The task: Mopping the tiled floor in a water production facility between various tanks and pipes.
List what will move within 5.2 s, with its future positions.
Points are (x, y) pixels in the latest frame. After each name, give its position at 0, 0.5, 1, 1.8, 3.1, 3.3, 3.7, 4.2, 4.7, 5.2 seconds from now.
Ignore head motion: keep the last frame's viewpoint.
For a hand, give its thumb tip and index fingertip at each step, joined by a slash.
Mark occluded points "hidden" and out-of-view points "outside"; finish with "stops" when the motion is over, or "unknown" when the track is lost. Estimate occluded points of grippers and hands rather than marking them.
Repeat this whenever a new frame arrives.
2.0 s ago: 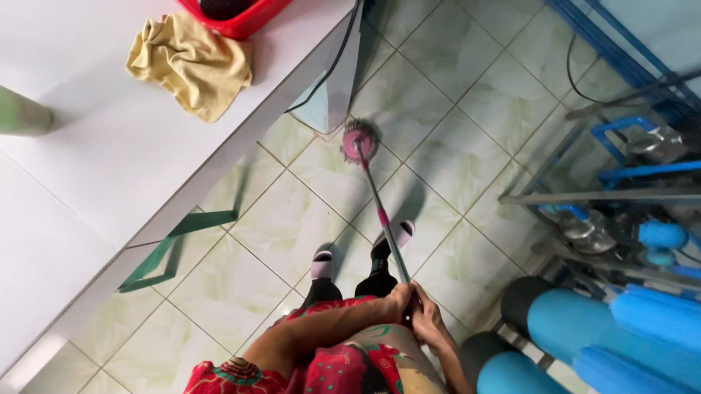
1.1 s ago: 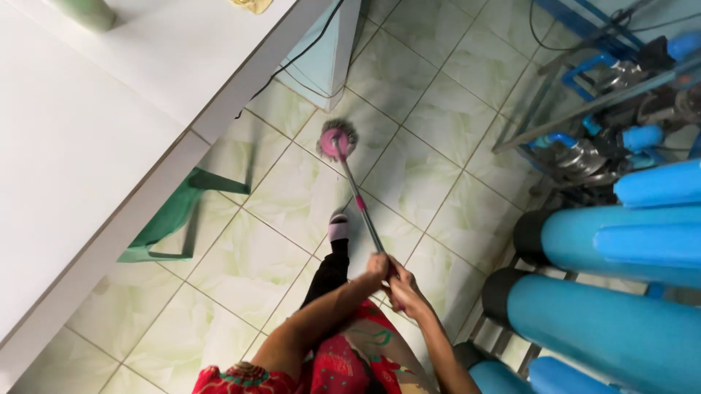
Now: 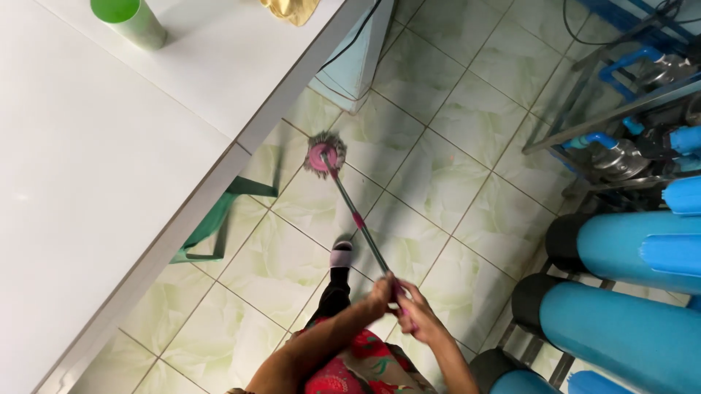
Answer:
pink spin mop with metal handle: (358, 220) (328, 136) (346, 148) (366, 200) (334, 220) (319, 225) (332, 173) (295, 257) (269, 309) (334, 214)
left hand: (390, 269)/(401, 285) (359, 199)/(357, 184) (376, 203)/(366, 195) (391, 259)/(376, 248) (332, 289)/(336, 281) (321, 304)/(327, 285) (334, 214)/(332, 209) (299, 304)/(301, 293) (265, 352)/(268, 345) (330, 254)/(325, 254)
right hand: (398, 288)/(394, 280) (359, 180)/(354, 184) (380, 203)/(374, 201) (393, 266)/(387, 263) (324, 292)/(328, 278) (308, 306)/(317, 289) (321, 227)/(326, 219) (270, 330)/(271, 331) (244, 373)/(240, 380) (318, 266)/(314, 272)

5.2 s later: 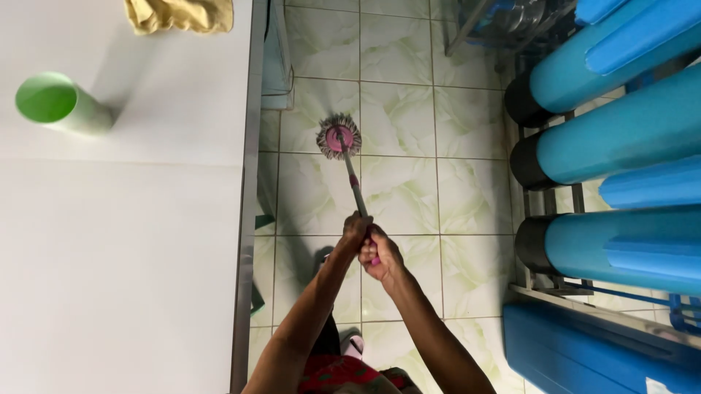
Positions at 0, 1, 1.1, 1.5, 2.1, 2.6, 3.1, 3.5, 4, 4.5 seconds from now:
pink spin mop with metal handle: (354, 181) (327, 253) (328, 260) (326, 202) (326, 161) (362, 271) (362, 242) (381, 162) (402, 240) (434, 310)
left hand: (372, 216)/(366, 221) (349, 294)/(343, 290) (347, 301)/(343, 295) (347, 241)/(343, 241) (346, 197)/(336, 197) (376, 313)/(371, 306) (367, 288)/(367, 284) (384, 203)/(378, 201) (406, 291)/(393, 273) (431, 368)/(418, 342)
right hand: (372, 229)/(373, 235) (350, 310)/(351, 318) (350, 319)/(350, 320) (348, 254)/(349, 252) (343, 204)/(348, 211) (377, 334)/(378, 333) (367, 307)/(366, 299) (386, 208)/(384, 211) (412, 310)/(414, 311) (439, 393)/(440, 392)

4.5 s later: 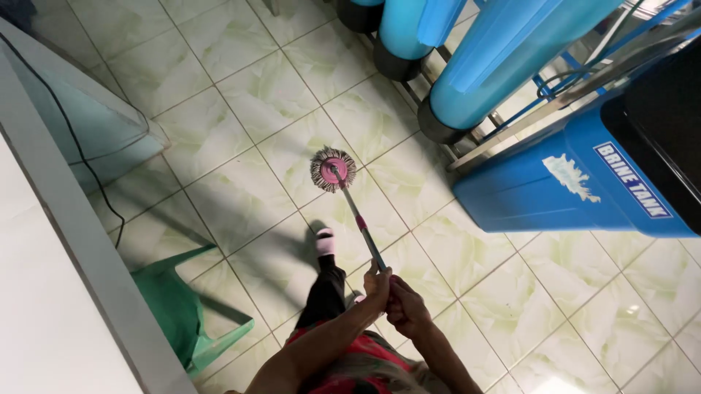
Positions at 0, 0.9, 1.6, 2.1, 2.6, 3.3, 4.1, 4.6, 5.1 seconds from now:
pink spin mop with metal handle: (360, 222) (355, 130) (443, 213) (424, 113) (467, 177) (506, 220) (565, 318) (534, 281) (499, 274)
left hand: (389, 268)/(373, 257) (376, 167)/(372, 167) (472, 261)/(459, 253) (443, 145)/(445, 150) (489, 216)/(495, 225) (528, 253)/(535, 264) (607, 354)/(616, 358) (568, 307)/(581, 318) (525, 304)/(536, 307)
right hand: (394, 281)/(393, 279) (385, 167)/(385, 169) (494, 271)/(488, 266) (449, 148)/(458, 157) (503, 217)/(505, 221) (551, 261)/(558, 267) (669, 382)/(657, 380) (598, 321)/(599, 323) (553, 316)/(543, 309)

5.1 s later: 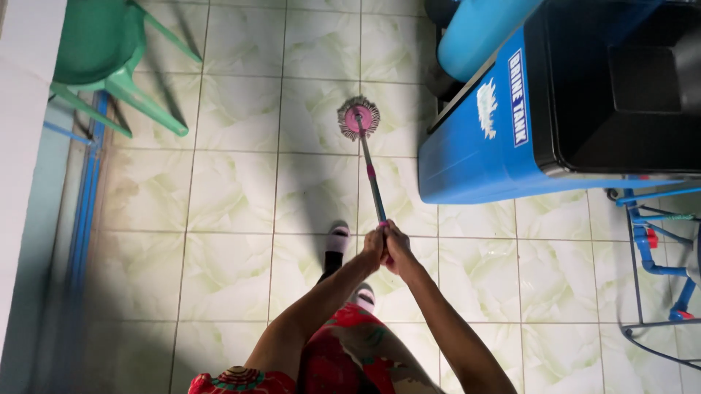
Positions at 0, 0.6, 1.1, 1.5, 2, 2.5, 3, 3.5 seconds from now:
pink spin mop with metal handle: (371, 173) (339, 194) (304, 91) (288, 113) (256, 172) (208, 88) (175, 125) (120, 76)
left hand: (380, 223)/(388, 233) (363, 238)/(375, 252) (331, 136)/(336, 145) (306, 168)/(319, 174) (295, 221)/(306, 233) (243, 135)/(256, 143) (221, 172)/(243, 175) (191, 125)/(206, 132)
right hand: (386, 227)/(384, 220) (367, 245)/(362, 242) (327, 129)/(325, 135) (308, 165)/(309, 160) (294, 222)/(292, 214) (233, 128)/(232, 128) (209, 161)/(209, 157) (144, 97)/(145, 96)

